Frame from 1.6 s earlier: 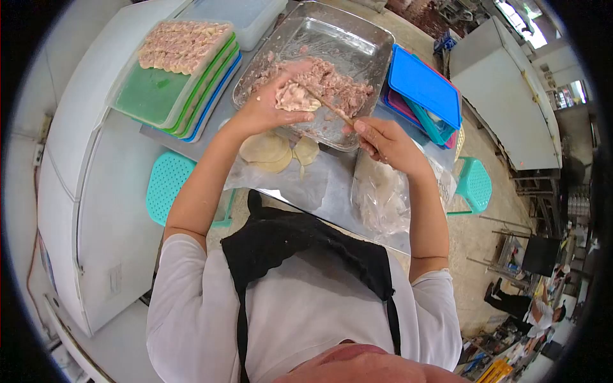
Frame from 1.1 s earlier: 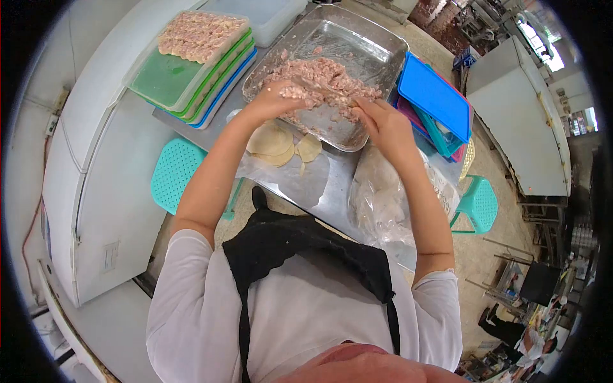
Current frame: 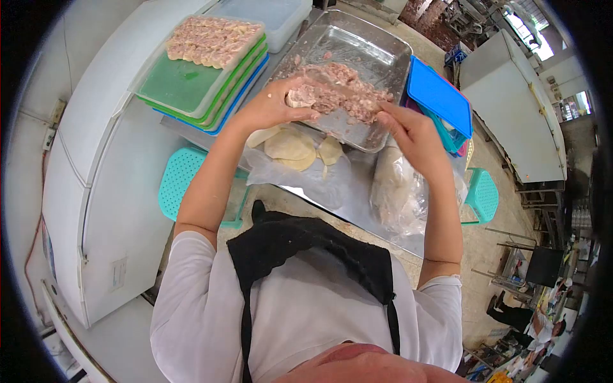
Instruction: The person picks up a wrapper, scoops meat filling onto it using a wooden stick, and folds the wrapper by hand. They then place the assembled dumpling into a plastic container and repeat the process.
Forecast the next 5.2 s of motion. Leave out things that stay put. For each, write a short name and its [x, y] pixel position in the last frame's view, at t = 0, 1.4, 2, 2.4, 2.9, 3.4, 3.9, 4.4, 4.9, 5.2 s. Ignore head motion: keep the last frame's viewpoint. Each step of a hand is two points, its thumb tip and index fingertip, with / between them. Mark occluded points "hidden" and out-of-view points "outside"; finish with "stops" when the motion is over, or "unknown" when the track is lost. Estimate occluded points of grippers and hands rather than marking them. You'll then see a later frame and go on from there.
wooden stick: [352, 101] [371, 118] [332, 97] [328, 112] [321, 118] [299, 110] [306, 104] [313, 98] [321, 92] [322, 93]
dumpling wrapper with meat filling: [300, 97] [166, 53] stops
round dumpling wrapper: hidden hidden hidden hidden [277, 126] [254, 118] [249, 121] [243, 129] [291, 85] [286, 79]
left hand: [318, 112]/[315, 87] [151, 39]/[163, 46] [301, 131]/[300, 125] [335, 154]/[334, 146] [264, 116]/[276, 115] [250, 116]/[256, 112] [236, 131]/[246, 110] [240, 124]/[242, 116] [273, 70]/[291, 66] [264, 55]/[297, 60]
right hand: [383, 114]/[380, 108] [375, 140]/[371, 138] [350, 107]/[343, 100] [341, 115]/[332, 114] [336, 123]/[332, 120] [313, 116]/[316, 115] [311, 101]/[314, 102] [307, 110]/[313, 110] [331, 98]/[326, 110] [338, 107]/[342, 104]

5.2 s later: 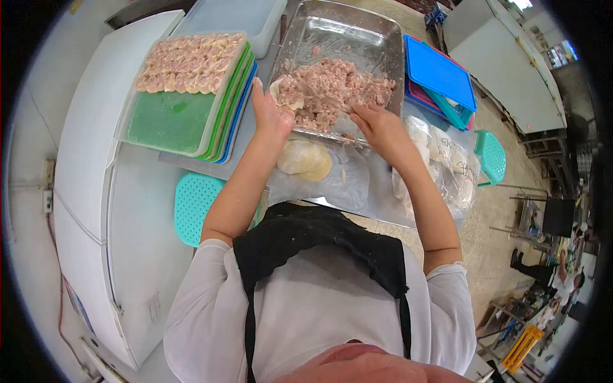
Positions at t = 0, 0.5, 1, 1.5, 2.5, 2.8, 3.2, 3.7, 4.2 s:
wooden stick: [330, 102] [339, 103] [355, 127] [372, 109] [329, 139] [262, 143] [340, 152] [372, 177] [324, 153]
round dumpling wrapper: [286, 93] [298, 85] [327, 113] [318, 112] [282, 127] [224, 128] [180, 109] [213, 94] [208, 101]
left hand: [257, 72]/[293, 68] [282, 60]/[300, 58] [342, 138]/[351, 114] [340, 126]/[323, 105] [304, 148]/[296, 125] [241, 149]/[232, 126] [185, 117]/[178, 95] [214, 100]/[212, 71] [188, 94]/[191, 66]
right hand: [351, 116]/[352, 110] [368, 117]/[367, 108] [384, 140]/[377, 127] [395, 120]/[395, 115] [369, 149]/[365, 134] [299, 155]/[298, 138] [351, 179]/[354, 168] [378, 207]/[378, 196] [344, 178]/[346, 174]

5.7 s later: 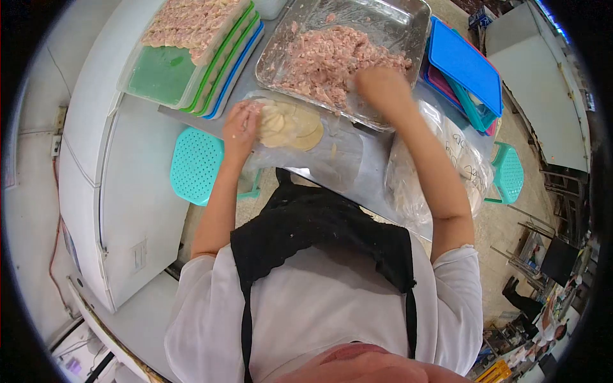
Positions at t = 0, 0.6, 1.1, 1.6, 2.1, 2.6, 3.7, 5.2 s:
wooden stick: hidden [315, 85] [312, 82] [293, 87] [319, 85] [328, 74] [349, 99] [254, 95]
round dumpling wrapper: hidden [265, 106] [265, 117] [278, 101] [266, 101] [296, 67] [326, 87] [170, 77]
left hand: [260, 111]/[258, 105] [258, 108]/[253, 103] [255, 111]/[261, 112] [274, 92]/[284, 90] [267, 92]/[274, 91] [260, 35]/[305, 33] [334, 100]/[336, 79] [181, 96]/[182, 67]
right hand: [357, 81]/[366, 84] [334, 88]/[341, 88] [320, 82]/[329, 88] [306, 86]/[323, 86] [329, 91]/[337, 99] [356, 97]/[359, 86] [382, 112]/[375, 99] [266, 104]/[276, 89]

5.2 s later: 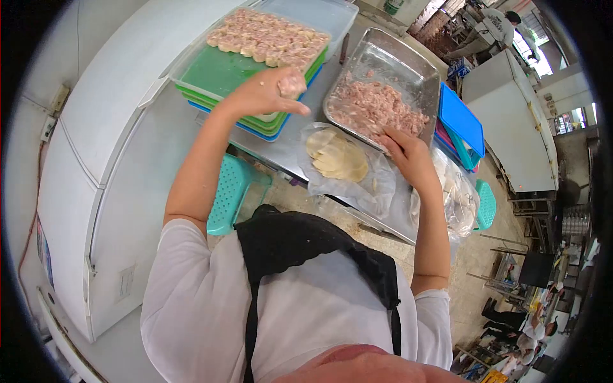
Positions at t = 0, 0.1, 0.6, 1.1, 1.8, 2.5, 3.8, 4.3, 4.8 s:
wooden stick: [370, 128] [380, 131] [403, 146] [409, 145] [388, 144] [391, 122] [357, 126] [376, 129] [402, 123]
round dumpling wrapper: [291, 85] [261, 75] [275, 72] stops
round dumpling wrapper: hidden hidden hidden hidden hidden hidden [338, 145] [340, 129] [372, 110]
left hand: [304, 107]/[301, 81] [265, 87]/[263, 67] [277, 77]/[282, 40] [271, 73]/[265, 50] [342, 149]/[342, 139] [326, 141]/[329, 133] [330, 140]/[334, 138] [344, 123]/[356, 118] [358, 79]/[378, 82]
right hand: [385, 138]/[385, 128] [392, 147]/[394, 138] [411, 165]/[411, 160] [427, 155]/[424, 154] [405, 150]/[407, 152] [398, 125]/[402, 128] [370, 130]/[377, 133] [386, 134]/[385, 141] [416, 137]/[414, 132]

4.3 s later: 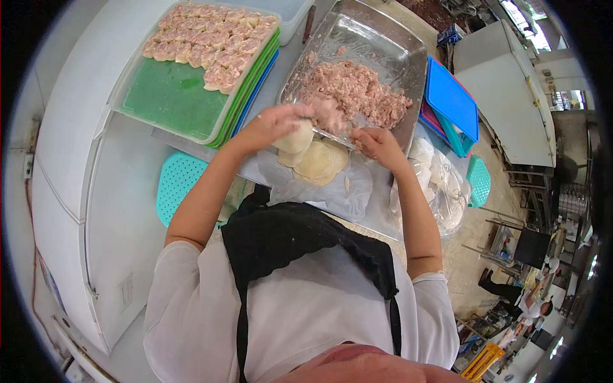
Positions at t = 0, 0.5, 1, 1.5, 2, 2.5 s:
wooden stick: [343, 126] [371, 122] [383, 135] [407, 148] [395, 122] [395, 139]
round dumpling wrapper: [294, 136] [335, 106] [352, 113] [392, 137] [350, 115] [364, 124]
left hand: [298, 128]/[313, 119] [312, 71]/[341, 70] [343, 78]/[366, 84] [401, 156]/[414, 133] [368, 133]/[364, 110] [372, 144]/[372, 119]
right hand: [354, 132]/[354, 139] [389, 140]/[388, 132] [404, 155]/[402, 143] [428, 168]/[415, 157] [406, 142]/[404, 132] [417, 156]/[411, 144]

